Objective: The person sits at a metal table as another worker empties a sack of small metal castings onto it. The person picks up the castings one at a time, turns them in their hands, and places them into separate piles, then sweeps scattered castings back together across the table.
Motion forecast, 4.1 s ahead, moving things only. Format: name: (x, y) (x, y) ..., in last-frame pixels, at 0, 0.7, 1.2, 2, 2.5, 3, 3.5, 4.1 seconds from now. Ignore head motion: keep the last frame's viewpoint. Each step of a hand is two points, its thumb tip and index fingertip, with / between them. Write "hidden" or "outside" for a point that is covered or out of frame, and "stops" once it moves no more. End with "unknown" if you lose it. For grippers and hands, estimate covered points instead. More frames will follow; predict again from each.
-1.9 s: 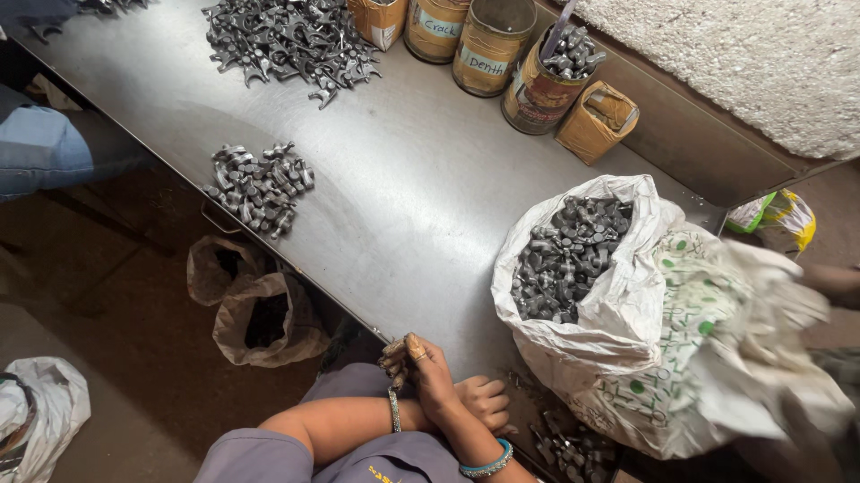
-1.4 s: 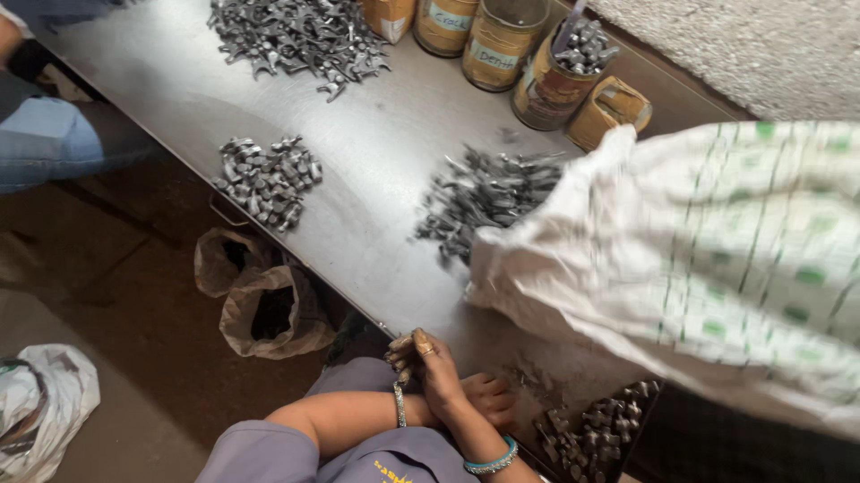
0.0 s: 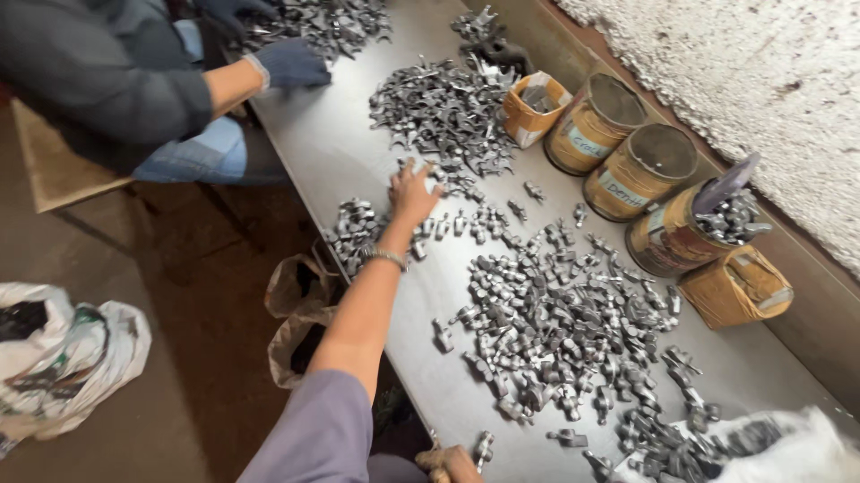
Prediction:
white woven sack with green print: (766, 453) (766, 453) (766, 453) (724, 418) (702, 465) (727, 482) outside outside
heap of small metal castings: (564, 322) (593, 354) (540, 355) (557, 327) stops
left hand: (449, 187)/(439, 163) (500, 239)/(501, 218) (486, 311)/(485, 284) (558, 344)/(530, 315) outside (642, 350)/(650, 308) (632, 381)/(625, 350) (602, 299)/(605, 322)
right hand: (440, 456)/(432, 447) (432, 445)/(423, 440) (471, 454)/(449, 444) outside outside outside outside outside

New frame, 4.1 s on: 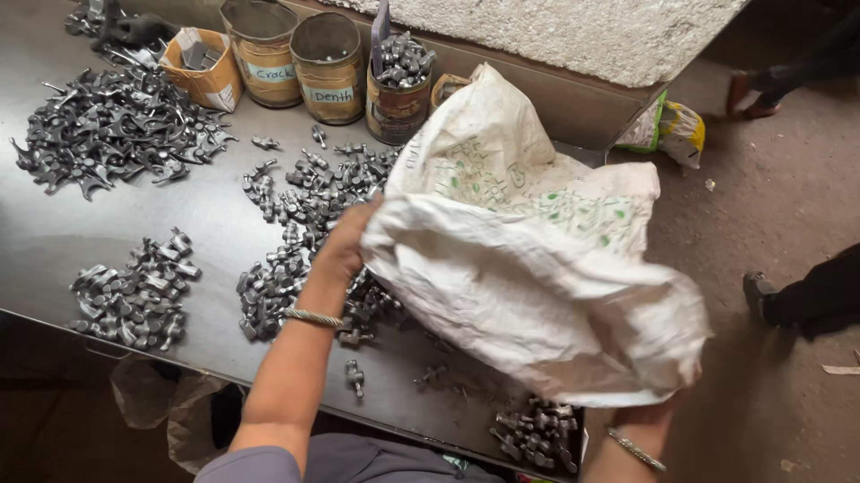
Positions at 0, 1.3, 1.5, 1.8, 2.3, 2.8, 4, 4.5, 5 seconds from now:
white woven sack with green print: (531, 255) (524, 233) (551, 246) (554, 223) (522, 232) (550, 226) (472, 237) (396, 183) (261, 207)
heap of small metal castings: (309, 241) (309, 241) (309, 241) (309, 241) (309, 241) (309, 241) (309, 241) (415, 271) (470, 287)
left hand: (377, 192)/(398, 207) (376, 205)/(397, 218) (361, 210)/(380, 228) (333, 258)/(356, 257) (435, 216)/(379, 161) (407, 177)/(437, 196) (358, 217)/(354, 217) (234, 232)/(254, 228) (128, 326)/(40, 333)
right hand: (655, 313)/(632, 303) (654, 281)/(620, 265) (753, 278)/(700, 253) (786, 278)/(725, 253) (631, 330)/(635, 316) (645, 273)/(615, 241) (571, 292)/(604, 271) (696, 286)/(631, 244) (499, 173)/(511, 181)

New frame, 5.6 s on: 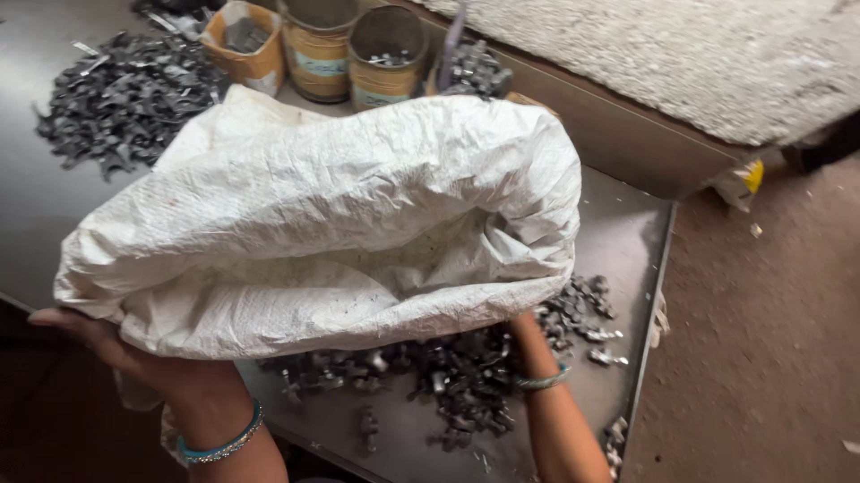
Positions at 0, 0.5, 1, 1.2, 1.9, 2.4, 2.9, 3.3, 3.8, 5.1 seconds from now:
white woven sack with green print: (329, 228) (388, 206) (602, 247) (697, 267) (641, 256) (638, 259) (653, 235) (657, 245) (635, 250) (635, 250)
heap of small metal castings: (457, 362) (427, 379) (419, 358) (396, 303) (410, 312) (410, 312) (410, 312) (410, 312) (407, 298) (414, 277)
left hand: (102, 330)/(45, 299) (142, 273)/(91, 244) (302, 218)/(356, 181) (456, 188)/(490, 178) (530, 202)/(501, 170) (648, 217)/(644, 218) (671, 167)/(694, 130) (514, 288)/(527, 231) (407, 440)/(401, 359) (374, 343)/(384, 319)
right hand: (477, 275)/(485, 268) (519, 287)/(535, 278) (502, 284)/(520, 273) (460, 322)/(478, 302) (571, 357)/(572, 338) (581, 304)/(595, 288) (575, 304)/(579, 290) (573, 333)/(592, 303) (451, 477)/(452, 414) (450, 328)/(456, 307)

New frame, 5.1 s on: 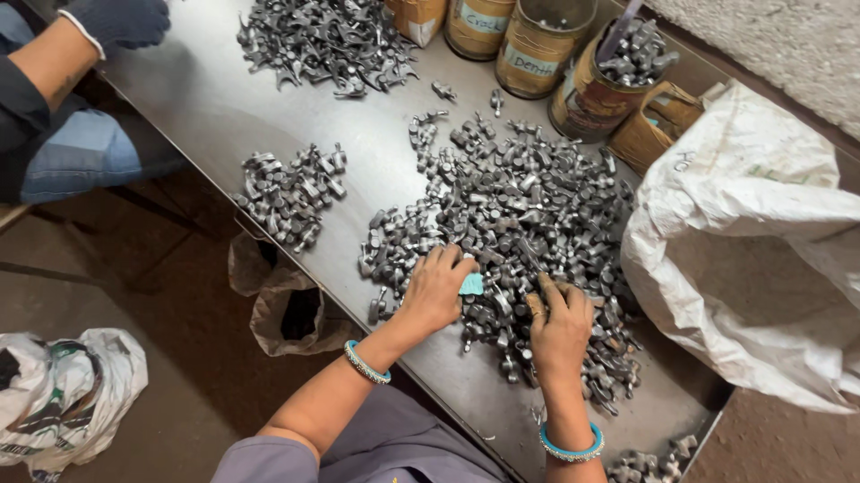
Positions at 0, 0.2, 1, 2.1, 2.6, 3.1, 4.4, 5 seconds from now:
turquoise paper scrap: (470, 283) (475, 272) (629, 172) stops
small metal casting: hidden hidden hidden (535, 390) (535, 400) (538, 403) (578, 454) outside
left hand: (455, 291)/(472, 272) (464, 281)/(467, 276) (621, 135)/(624, 116) (517, 372)/(517, 375) (518, 374)/(520, 376) (524, 383)/(530, 380) (522, 416)/(526, 399) (471, 368)/(494, 317)
right hand: (531, 298)/(543, 280) (531, 295)/(539, 284) (529, 299)/(534, 291) (559, 393)/(562, 383) (564, 401)/(555, 396) (545, 416)/(557, 404) (593, 467)/(601, 460) outside

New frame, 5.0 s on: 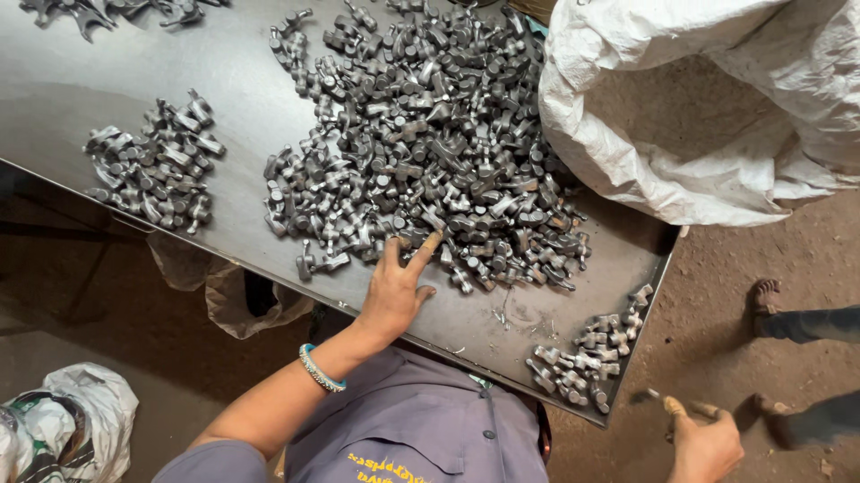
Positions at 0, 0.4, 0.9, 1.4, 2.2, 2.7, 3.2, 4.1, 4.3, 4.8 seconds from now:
small metal casting: hidden hidden hidden hidden (477, 252) (682, 356) hidden hidden hidden hidden
small metal casting: hidden hidden hidden hidden hidden hidden hidden (486, 257) (491, 270) (504, 282)
left hand: (432, 290)/(437, 234) (434, 286)/(430, 226) (430, 277)/(432, 223) (424, 264)/(433, 221) (420, 237)/(442, 195) (443, 237)/(437, 198) (433, 238)/(438, 212) (457, 243)/(462, 241) (469, 262)/(470, 263) (479, 271)/(480, 277)
right hand: (669, 399)/(696, 405) (477, 309)/(510, 258) (482, 284)/(489, 241) (465, 277)/(461, 250) (457, 269)/(481, 243) (659, 327)/(689, 303) (662, 344)/(681, 339) (501, 286)/(517, 260) (511, 277)/(516, 262) (525, 283)/(517, 279)

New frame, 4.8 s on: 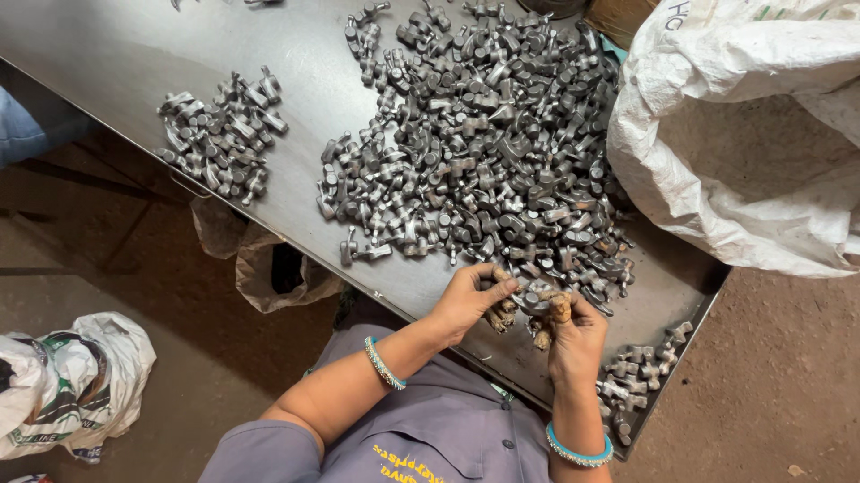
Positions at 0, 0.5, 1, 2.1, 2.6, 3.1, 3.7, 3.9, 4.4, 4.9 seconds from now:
small metal casting: (536, 297) (530, 284) (507, 314) (580, 344) (539, 326) (551, 297) (559, 322) (557, 323) (550, 332) (534, 322)
small metal casting: hidden hidden (472, 259) (494, 287) (503, 304) stops
left hand: (512, 281)/(512, 288) (483, 259)/(489, 268) (491, 288)/(472, 243) (504, 294)/(498, 280) (509, 293)/(511, 296) (490, 276)/(500, 290) (516, 294)/(520, 298) (521, 303)/(528, 295) (533, 327)/(536, 311) (505, 283)/(520, 293)
right hand: (557, 301)/(548, 295) (518, 294)/(532, 278) (500, 328)/(511, 304) (589, 358)/(575, 337) (550, 338)/(558, 319) (554, 314)/(567, 305) (578, 330)/(577, 321) (579, 331)/(571, 321) (566, 334)/(558, 323) (535, 340)/(538, 323)

